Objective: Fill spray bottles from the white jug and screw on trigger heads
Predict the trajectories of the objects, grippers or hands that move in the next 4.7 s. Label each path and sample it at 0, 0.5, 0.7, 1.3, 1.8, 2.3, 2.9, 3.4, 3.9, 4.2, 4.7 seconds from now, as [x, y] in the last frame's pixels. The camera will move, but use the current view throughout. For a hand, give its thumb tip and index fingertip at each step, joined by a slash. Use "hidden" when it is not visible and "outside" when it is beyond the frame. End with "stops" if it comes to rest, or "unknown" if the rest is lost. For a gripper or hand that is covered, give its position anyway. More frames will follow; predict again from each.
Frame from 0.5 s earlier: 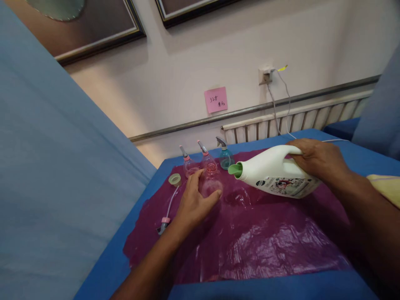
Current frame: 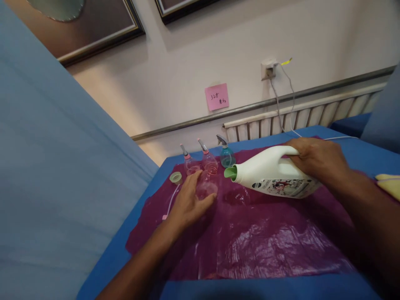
left hand: [213, 196]/[205, 173] [212, 198]/[209, 173] [212, 199]/[210, 174] [208, 199]/[211, 173] [204, 200]/[209, 172] [202, 198]/[209, 172] [202, 197]/[209, 172] [200, 197]/[210, 172] [201, 194]/[211, 172] [200, 194]/[211, 171] [199, 191]/[212, 170]

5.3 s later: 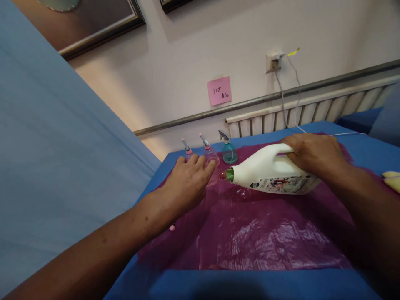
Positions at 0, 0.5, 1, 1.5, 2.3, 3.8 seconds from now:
clear pink spray bottle: [213, 177] [214, 176] [215, 175] [217, 174] [221, 173] hidden
left hand: [200, 184]/[214, 164] [199, 182]/[213, 164] [200, 180]/[215, 162] [200, 177]/[214, 165] [205, 171]/[219, 164] [219, 166]/[229, 161]

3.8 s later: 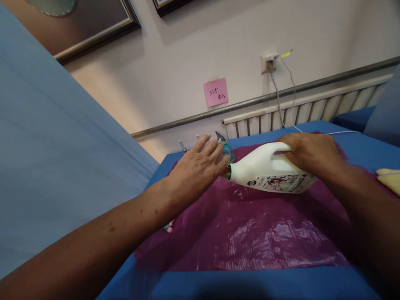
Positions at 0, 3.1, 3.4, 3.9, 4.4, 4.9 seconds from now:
white jug with green spout: [271, 170] [312, 158] stops
pink and grey trigger head: [168, 227] [190, 159] [221, 150] [225, 166] [228, 164] [226, 171]
left hand: [215, 167]/[225, 163] [238, 197]/[227, 175] [236, 196]/[225, 175] stops
right hand: [281, 150]/[279, 149] [191, 170]/[184, 155] [211, 157]/[215, 147] [219, 174]/[223, 168] [221, 174]/[224, 170] [223, 180]/[222, 172]

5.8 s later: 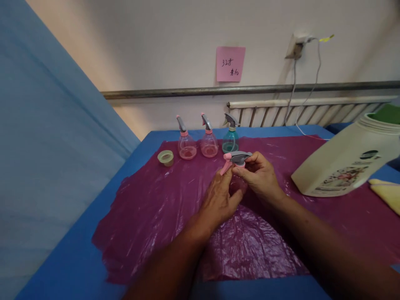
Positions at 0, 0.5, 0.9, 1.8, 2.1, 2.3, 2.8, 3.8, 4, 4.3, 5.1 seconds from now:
clear pink spray bottle: [238, 182] [239, 180] [239, 184] [238, 184] [239, 182] [239, 182] [238, 184] [254, 141] [253, 142] [254, 142] [257, 140]
pink and grey trigger head: [237, 158] [237, 157] [239, 156] [239, 154] [240, 153] [239, 154] [240, 154] [260, 116] stops
left hand: [242, 190]/[237, 164] [242, 190]/[234, 161] [242, 192]/[233, 160] [242, 191]/[232, 159] [242, 191]/[232, 158] [242, 190]/[232, 158] [240, 192]/[228, 159] [230, 186]/[222, 164] [231, 187]/[224, 165] [231, 187]/[224, 166] [234, 188]/[228, 166]
right hand: [233, 169]/[246, 165] [242, 166]/[238, 149] [235, 170]/[238, 156] [236, 170]/[239, 154] [239, 167]/[239, 151] [237, 168]/[239, 153] [236, 170]/[238, 163] [255, 122]/[257, 124] [254, 126]/[256, 126] [255, 131]/[261, 124] [228, 131]/[233, 131]

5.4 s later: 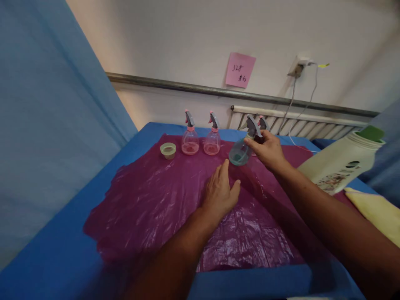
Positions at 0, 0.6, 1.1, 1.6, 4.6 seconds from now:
white jug with green spout: [339, 165] [339, 165] [339, 165] [339, 165] [323, 165]
teal spray bottle: [240, 152] [238, 181] [236, 181] [236, 182] [233, 177]
pale green and grey trigger head: [252, 127] [251, 156] [247, 158] [247, 161] [174, 211]
left hand: [237, 182]/[229, 161] [247, 189]/[237, 168] [247, 189]/[237, 167] [250, 188]/[245, 171] [241, 186]/[232, 161]
right hand: [245, 140]/[249, 138] [245, 170]/[249, 161] [247, 169]/[253, 150] [245, 170]/[254, 150] [344, 166]/[343, 163]

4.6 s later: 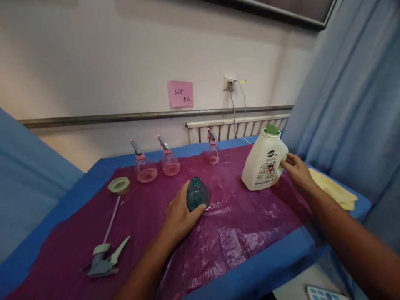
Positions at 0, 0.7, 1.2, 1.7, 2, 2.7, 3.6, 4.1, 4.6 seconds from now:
white jug with green spout: [264, 162] [250, 168] [241, 172] [236, 174] stops
teal spray bottle: [198, 196] [196, 195] [183, 187] [173, 181] [161, 188] [173, 190] [171, 187] stops
left hand: [202, 204]/[191, 181] [201, 204]/[189, 182] [188, 197]/[174, 173] [181, 190]/[161, 170] [169, 196]/[152, 175] [169, 204]/[170, 175] [162, 203]/[172, 172] [159, 203]/[171, 172] [157, 203]/[173, 172]
right hand: [278, 158]/[280, 155] [263, 156]/[265, 158] [253, 156]/[252, 154] [245, 157]/[247, 155] [244, 157]/[247, 156] [244, 158]/[246, 155] stops

